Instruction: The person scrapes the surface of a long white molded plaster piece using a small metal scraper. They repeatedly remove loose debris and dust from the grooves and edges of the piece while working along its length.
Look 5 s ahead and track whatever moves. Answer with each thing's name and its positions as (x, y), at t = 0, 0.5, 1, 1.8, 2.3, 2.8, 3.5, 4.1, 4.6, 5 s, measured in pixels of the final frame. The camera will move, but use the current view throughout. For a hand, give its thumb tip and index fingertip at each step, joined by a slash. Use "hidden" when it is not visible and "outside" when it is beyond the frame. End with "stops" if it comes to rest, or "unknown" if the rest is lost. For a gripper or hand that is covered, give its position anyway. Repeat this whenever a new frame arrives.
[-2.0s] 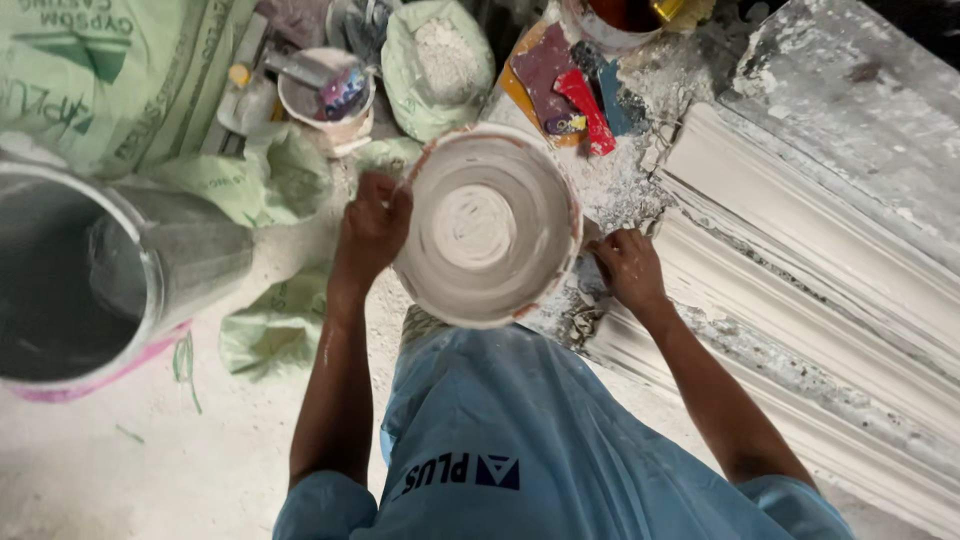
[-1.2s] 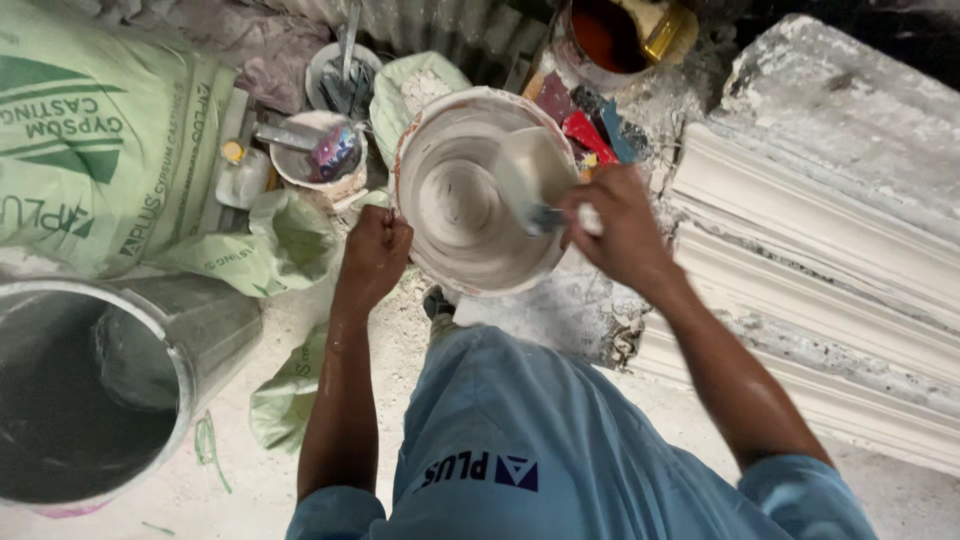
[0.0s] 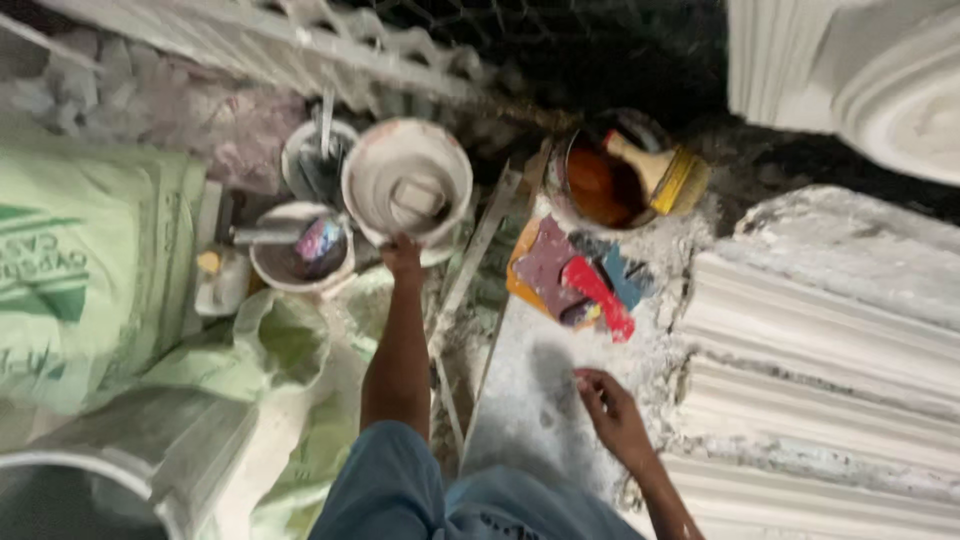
left hand: (401, 226)/(388, 227) (402, 240)/(373, 224) (562, 304)/(561, 276) outside outside outside outside outside outside outside
right hand: (583, 384)/(577, 373) (801, 308)/(798, 280) unknown

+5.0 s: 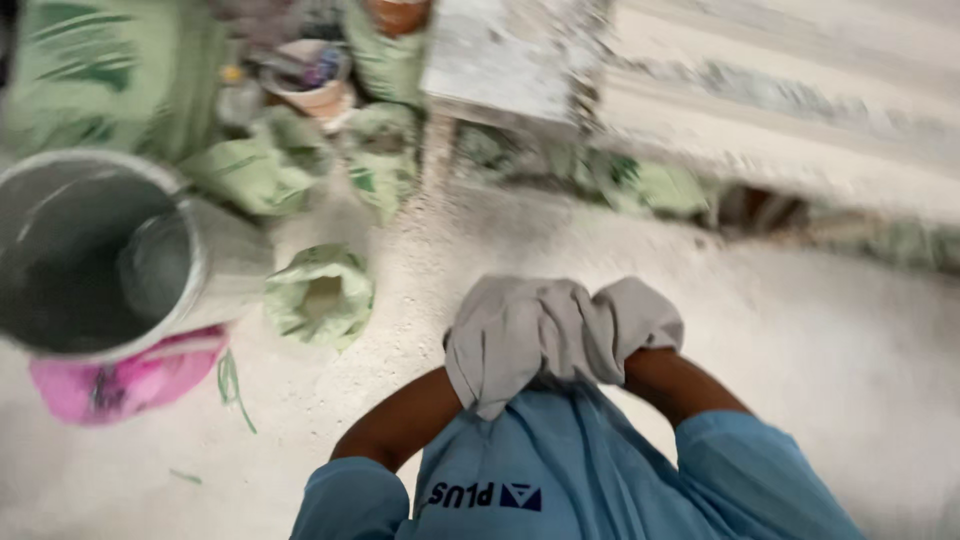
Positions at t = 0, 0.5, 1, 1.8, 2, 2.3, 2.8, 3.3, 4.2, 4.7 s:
light grey cloth with red patch: (552, 333) (446, 343) (463, 347) (423, 416) (375, 397) (451, 381) (523, 285) (631, 178) outside hidden
left hand: (551, 295)/(573, 292) (425, 328)/(438, 303) (473, 325)/(467, 296) (360, 460)/(344, 414) (354, 392)/(336, 350) (434, 366)/(420, 326) (491, 331)/(488, 302) (650, 237)/(601, 158) outside unknown
right hand: (549, 294)/(520, 290) (432, 376)/(416, 378) (481, 245)/(443, 248) (465, 403)/(433, 388) (427, 366)/(403, 343) (450, 298)/(421, 296) (554, 191)/(535, 187) (657, 229)/(628, 191) outside (759, 27)/(748, 26)

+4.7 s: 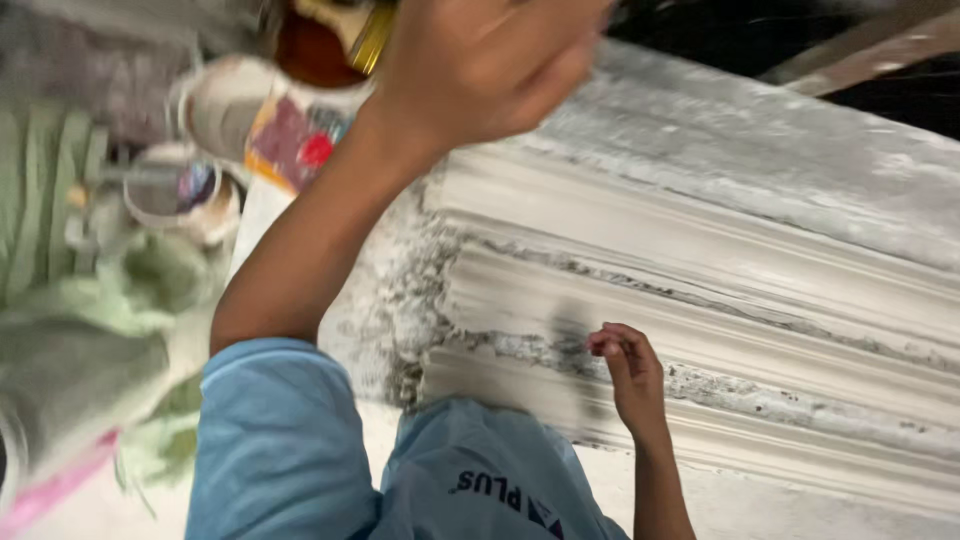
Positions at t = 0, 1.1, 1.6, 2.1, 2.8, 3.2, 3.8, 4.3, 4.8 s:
small metal scraper with purple handle: hidden (352, 212) (488, 358) (586, 362) (595, 348) (573, 288) (494, 257) (474, 305) (474, 272)
right hand: (610, 347)/(606, 329) (539, 357)/(534, 340) (480, 397)/(468, 381) (579, 400)/(576, 398) (595, 376)/(602, 361) (581, 304)/(577, 280) (511, 267)/(494, 248) (484, 346)/(489, 309) (611, 356)/(622, 340)

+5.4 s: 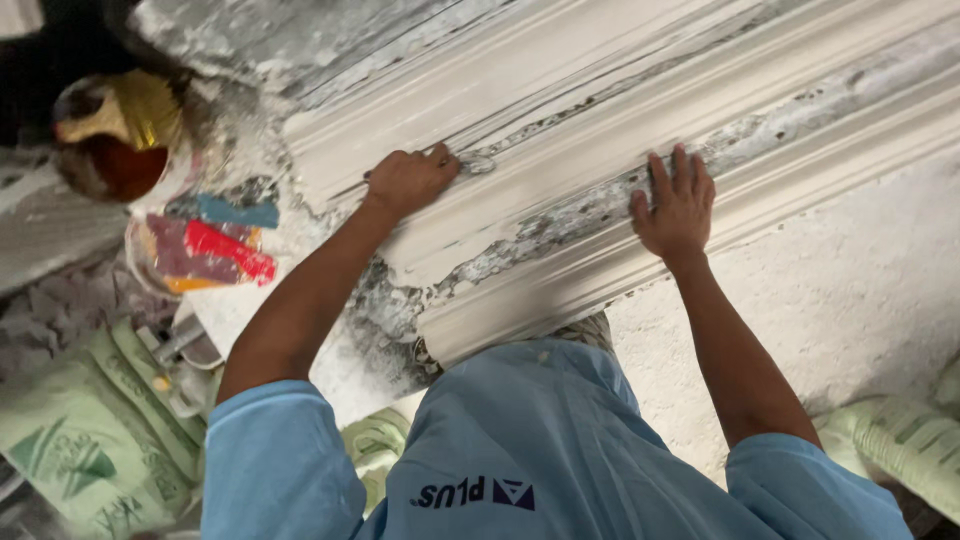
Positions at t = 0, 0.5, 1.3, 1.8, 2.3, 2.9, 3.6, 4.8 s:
small metal scraper with purple handle: (442, 168) (579, 103) (704, 26) outside outside outside outside outside
left hand: (447, 176)/(447, 166) (590, 107)/(590, 104) (726, 31)/(725, 27) outside outside outside outside outside
right hand: (638, 192)/(653, 152) (631, 203)/(649, 164) (627, 209)/(637, 170) outside (946, 48)/outside outside outside outside

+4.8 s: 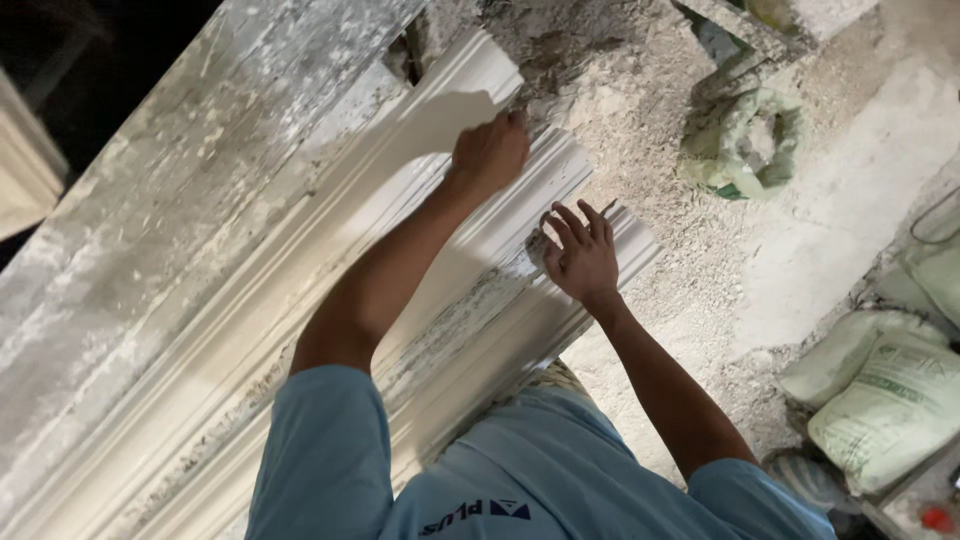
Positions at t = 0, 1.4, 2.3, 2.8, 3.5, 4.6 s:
small metal scraper with purple handle: (507, 127) (420, 476) (397, 489) (530, 426) (687, 263) (654, 216)
left hand: (528, 137)/(516, 125) (419, 471)/(421, 466) (396, 476)/(400, 470) (529, 486)/(524, 462) (566, 245)/(554, 226) (566, 251)/(552, 229)
right hand: (551, 241)/(549, 213) (486, 456)/(477, 445) (501, 470)/(494, 457) (537, 442)/(529, 417) (698, 274)/(687, 259) (659, 224)/(647, 215)

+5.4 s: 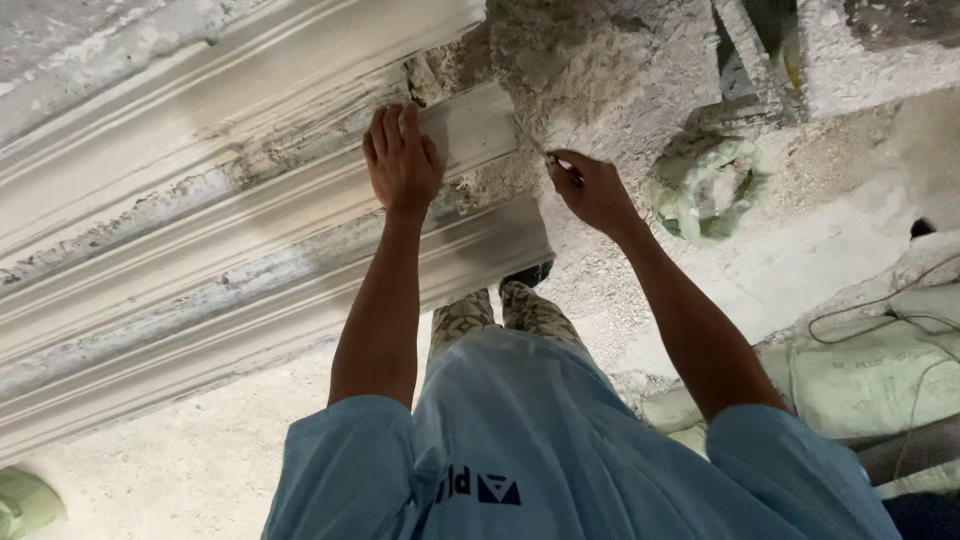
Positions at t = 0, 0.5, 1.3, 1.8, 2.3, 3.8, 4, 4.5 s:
small metal scraper with purple handle: (557, 160) (558, 122) (567, 147) (195, 443) (161, 539) outside outside outside
left hand: (428, 117)/(413, 79) (424, 122)/(413, 82) (400, 124)/(384, 99) (206, 430)/(228, 407) (162, 534)/(171, 529) outside outside outside
right hand: (549, 162)/(548, 150) (547, 133)/(546, 125) (552, 136)/(553, 171) (237, 478)/(199, 460) (136, 527)/(148, 520) outside outside outside

